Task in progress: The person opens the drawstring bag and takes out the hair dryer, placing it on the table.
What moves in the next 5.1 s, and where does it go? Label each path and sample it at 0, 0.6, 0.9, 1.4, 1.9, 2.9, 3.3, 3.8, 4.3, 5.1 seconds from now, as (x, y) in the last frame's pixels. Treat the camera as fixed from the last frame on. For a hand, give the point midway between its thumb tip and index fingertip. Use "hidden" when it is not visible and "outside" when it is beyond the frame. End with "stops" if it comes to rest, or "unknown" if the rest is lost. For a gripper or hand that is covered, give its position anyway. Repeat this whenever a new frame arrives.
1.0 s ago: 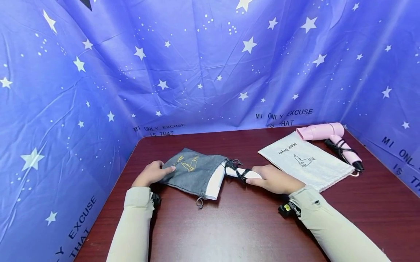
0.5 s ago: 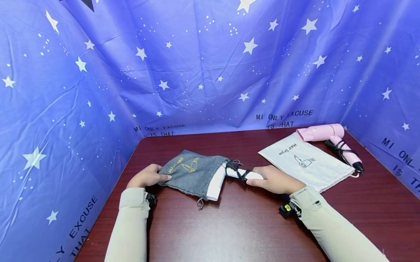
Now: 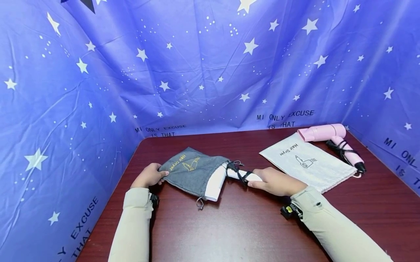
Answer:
white hair dryer with wrapped black cord: (227, 172) (226, 172) (227, 173) (227, 173) (228, 174) (227, 176) (226, 178) stops

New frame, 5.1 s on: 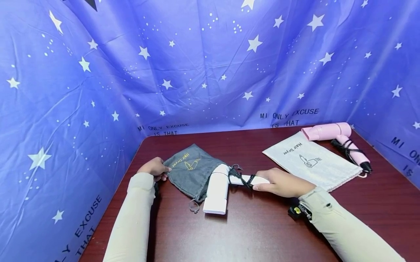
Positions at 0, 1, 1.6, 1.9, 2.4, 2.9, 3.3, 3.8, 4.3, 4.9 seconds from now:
white hair dryer with wrapped black cord: (229, 179) (240, 178) (247, 172) (249, 168) (248, 161) (248, 154) (249, 147) (249, 144) (249, 142) (249, 140)
right hand: (262, 188) (274, 189) (281, 185) (281, 182) (278, 176) (276, 170) (274, 166) (272, 161) (270, 159) (268, 157)

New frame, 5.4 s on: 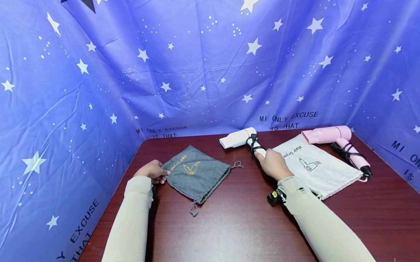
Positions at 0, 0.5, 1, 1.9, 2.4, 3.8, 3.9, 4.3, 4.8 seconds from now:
dark gray drawstring bag: (196, 172) (196, 172) (196, 172) (196, 172) (197, 173) (201, 175) (202, 175) (206, 177) (211, 179)
left hand: (173, 175) (173, 174) (173, 174) (173, 175) (177, 165) (198, 169) (199, 169) (203, 170) (208, 170)
right hand: (267, 157) (266, 155) (266, 157) (261, 156) (228, 168) (219, 185) (220, 185) (223, 188) (229, 189)

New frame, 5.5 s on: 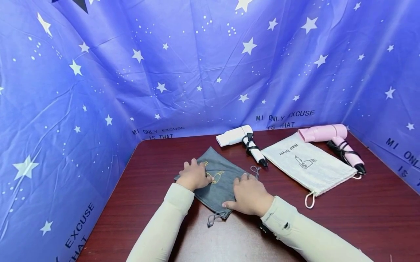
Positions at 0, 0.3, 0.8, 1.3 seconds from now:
dark gray drawstring bag: (216, 180) (218, 181) (223, 181) (227, 182)
left hand: (213, 172) (215, 172) (219, 173) (224, 173)
right hand: (235, 192) (238, 193) (242, 196) (248, 198)

